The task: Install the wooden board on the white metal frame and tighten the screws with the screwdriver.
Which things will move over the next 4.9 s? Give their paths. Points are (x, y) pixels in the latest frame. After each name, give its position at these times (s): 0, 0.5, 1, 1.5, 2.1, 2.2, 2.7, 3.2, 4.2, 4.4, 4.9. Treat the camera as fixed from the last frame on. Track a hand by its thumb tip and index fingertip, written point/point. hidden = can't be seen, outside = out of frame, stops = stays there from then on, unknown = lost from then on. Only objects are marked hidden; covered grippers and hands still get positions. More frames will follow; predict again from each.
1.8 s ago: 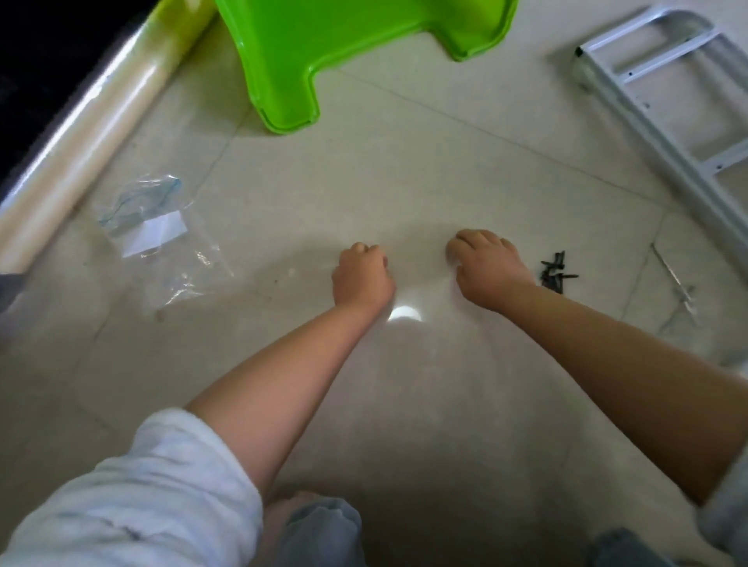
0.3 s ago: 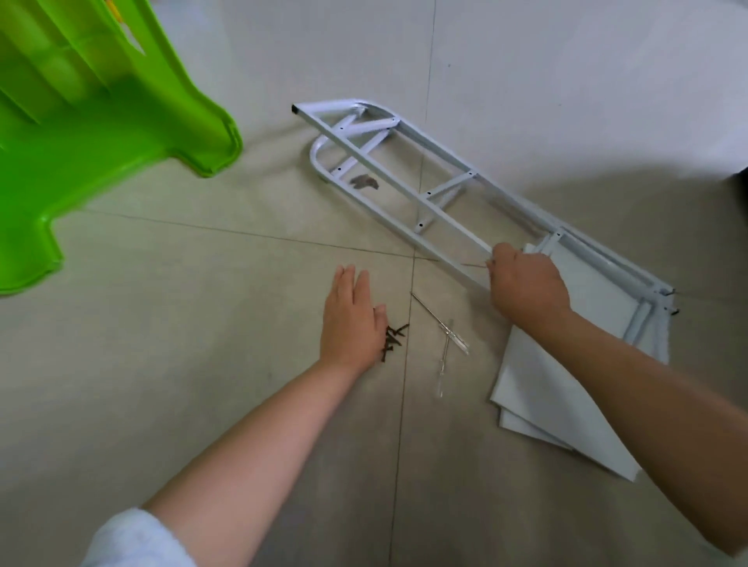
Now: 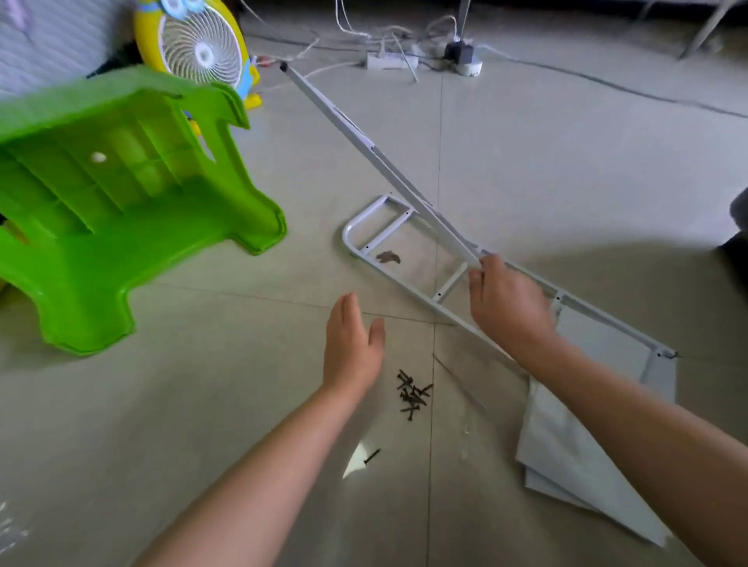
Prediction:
white metal ladder frame: (450, 234) (322, 212) (203, 274) (197, 308) (186, 280) (187, 281) (164, 299) stops
white metal ladder frame: (491, 292) (491, 292) (491, 292) (491, 292) (491, 292) (491, 292) (486, 290) (484, 258) (459, 221) stops
white wooden board: (596, 415) (596, 415) (596, 415) (596, 415) (596, 415) (596, 415) (596, 415) (596, 415) (596, 415) (603, 404) (612, 412)
left hand: (375, 314)/(348, 285) (169, 138)/(178, 146) (43, 255)/(44, 256) (63, 287)/(70, 293) (138, 376)/(100, 334) (145, 374)/(116, 327) (375, 370)/(379, 346) (413, 358)/(397, 344) (473, 375)/(465, 358) (543, 415)/(525, 398) (550, 429)/(538, 411)
right hand: (474, 261)/(482, 268) (307, 267)/(306, 269) (222, 277)/(235, 246) (248, 318)/(247, 328) (239, 319)/(240, 275) (240, 312)/(246, 274) (488, 358)/(489, 346) (538, 320)/(528, 311) (596, 367)/(626, 359) (606, 389)/(662, 401) (604, 375)/(632, 369)

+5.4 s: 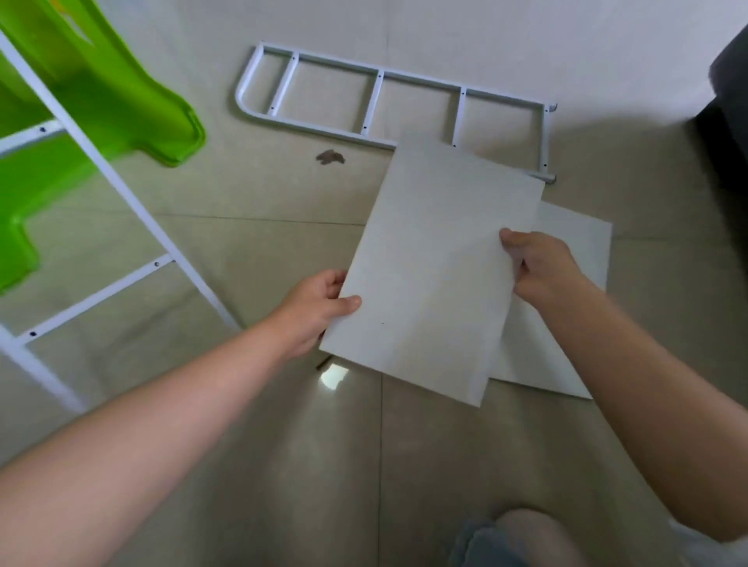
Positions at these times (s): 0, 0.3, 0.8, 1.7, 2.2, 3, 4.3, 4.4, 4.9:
white metal ladder frame: (53, 222) (53, 222) (65, 222) outside outside outside (4, 100) (3, 93) (3, 94)
white wooden board: (435, 269) (330, 232) (278, 251) outside (60, 233) outside outside outside outside
left hand: (361, 304)/(365, 278) (236, 330)/(235, 314) (193, 395)/(201, 385) outside outside outside outside outside outside
right hand: (491, 233)/(492, 236) (392, 149)/(398, 160) (322, 155)/(327, 165) (78, 168)/(35, 148) (160, 187)/(151, 162) (76, 158)/(72, 145) (69, 168)/(85, 162) (68, 159)/(91, 158) (47, 148)/(100, 171)

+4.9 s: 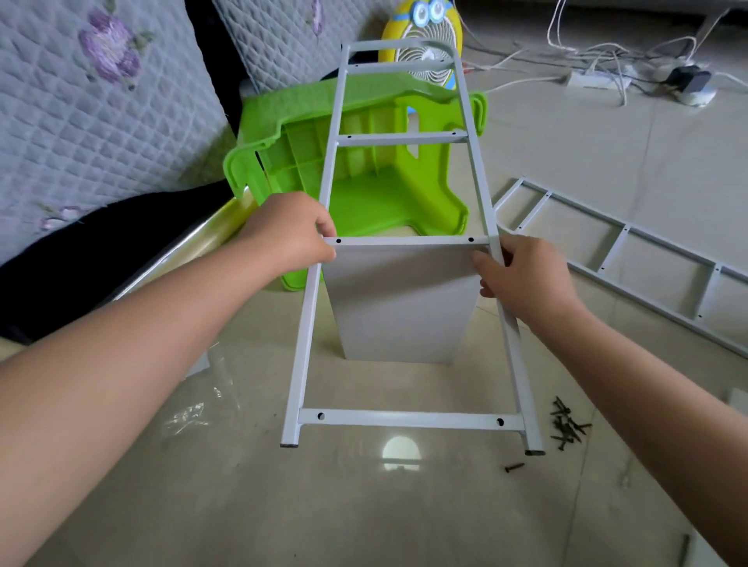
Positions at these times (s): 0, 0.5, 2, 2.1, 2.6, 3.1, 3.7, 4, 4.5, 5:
white metal ladder frame: (404, 189) (407, 194) (409, 194) (408, 196) (394, 196) (370, 201) (361, 202) stops
white wooden board: (400, 302) (403, 304) (406, 305) (405, 306) (402, 305) (385, 303) (375, 306) (381, 306) (393, 311) (396, 317)
black screw: (514, 466) (514, 466) (514, 466) (514, 466) (514, 466) (514, 466) (514, 466) (514, 466) (514, 466) (508, 412)
left hand: (332, 246)/(333, 232) (336, 250)/(332, 236) (339, 254)/(320, 259) (340, 254)/(323, 260) (337, 259)/(318, 258) (317, 268)/(290, 275) (299, 267)/(269, 272) (367, 255)/(353, 244) (408, 248)/(392, 243) (385, 257)/(383, 251)
right hand: (477, 247)/(484, 265) (482, 252)/(492, 256) (486, 246)/(500, 268) (483, 245)/(493, 274) (472, 244)/(475, 259) (451, 241)/(460, 251) (438, 246)/(449, 256) (434, 247)/(444, 258) (478, 257)/(467, 269) (515, 461)/(497, 452)

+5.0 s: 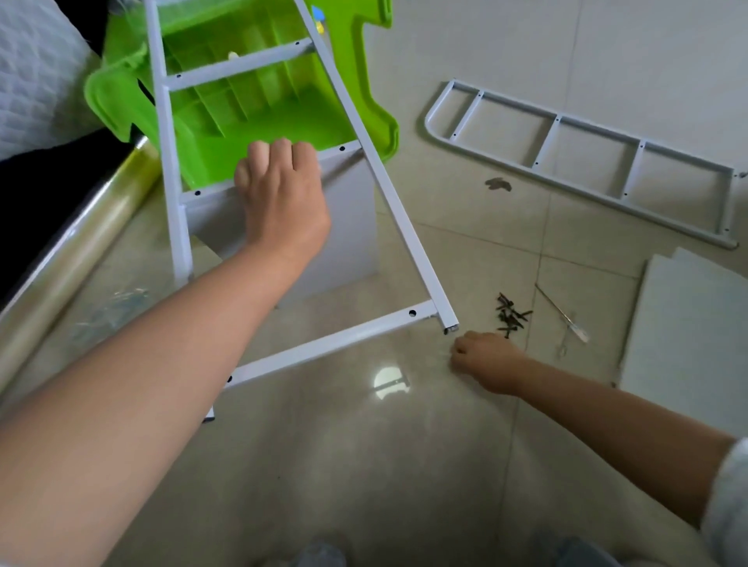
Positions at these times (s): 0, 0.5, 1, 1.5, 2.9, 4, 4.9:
white wooden board: (321, 240) (326, 245) (326, 240) (321, 237) (302, 234) stops
black screw: (444, 308) (418, 236) (378, 125) (341, 140) (350, 125) (340, 143) hidden
left hand: (294, 176)/(293, 170) (305, 172)/(297, 173) (304, 173)/(302, 166) (308, 167)/(306, 166) (301, 164)/(278, 172) (312, 157)/(299, 158) (315, 166)/(304, 167)
right hand: (466, 356)/(451, 353) (461, 319)/(454, 315) (401, 114)/(391, 106) (362, 129)/(352, 124) (375, 125)/(361, 116) (347, 119)/(337, 128) (329, 128)/(360, 150)

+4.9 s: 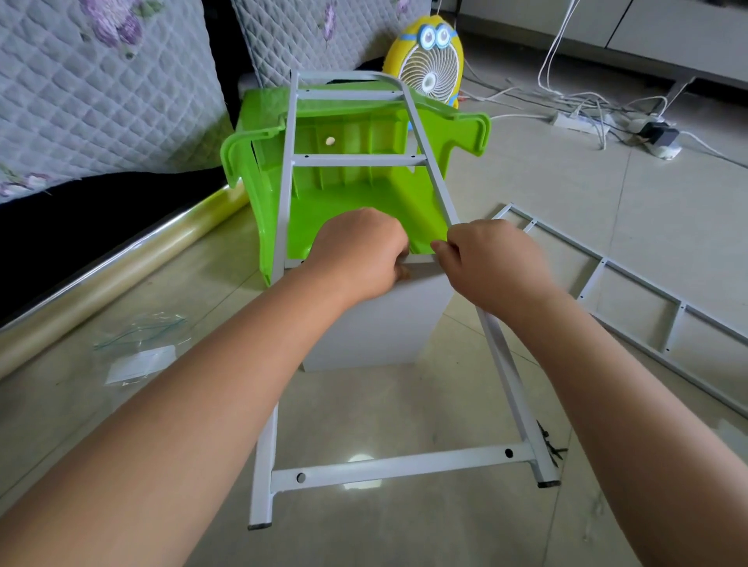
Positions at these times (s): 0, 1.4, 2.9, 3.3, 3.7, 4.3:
white wooden board: (374, 319) (396, 324) (326, 293) (329, 296) (329, 295) (394, 328)
clear-handled screwdriver: (610, 466) (610, 466) hidden (630, 520) (592, 513) (537, 283)
left hand: (410, 258)/(397, 255) (392, 250)/(392, 243) (393, 264)/(387, 240) (391, 266)/(382, 237) (391, 266)/(383, 237) (393, 259)/(396, 258)
right hand: (436, 231)/(466, 259) (532, 344)/(554, 371) (571, 432)/(572, 426) (625, 467)/(625, 464) (598, 485)/(595, 484) (539, 292)/(522, 281)

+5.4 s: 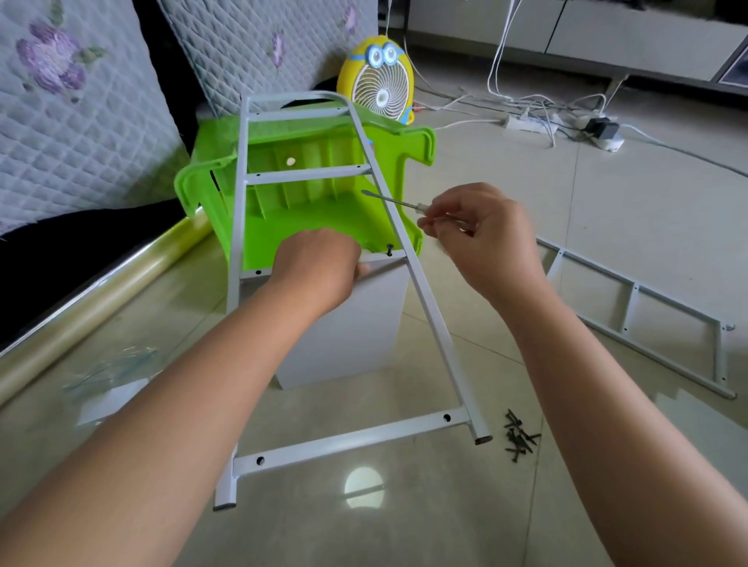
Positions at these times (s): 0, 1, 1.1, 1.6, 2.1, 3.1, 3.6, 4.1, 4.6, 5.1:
white wooden board: (345, 330) (344, 331) (343, 332) (344, 334) (341, 332) (332, 325) (335, 326) (336, 326) (331, 330) (330, 328)
clear-handled screwdriver: (415, 207) (445, 206) (445, 205) (442, 202) (409, 174) (403, 155) (422, 150) (393, 146) (388, 151) (388, 169)
left hand: (363, 251)/(337, 259) (366, 250)/(340, 266) (367, 252)/(340, 267) (369, 258)/(342, 272) (367, 262)/(336, 269) (361, 267)/(334, 264) (360, 266)/(333, 268) (360, 268)/(329, 268) (320, 270)/(306, 278) (327, 272)/(303, 273)
right hand: (434, 223)/(419, 214) (464, 183)/(463, 152) (467, 183)/(465, 152) (466, 183)/(450, 152) (404, 160)/(407, 166) (395, 166)/(396, 175) (414, 172)/(405, 186) (385, 162)/(394, 163) (375, 176)/(388, 175) (405, 176)/(385, 155)

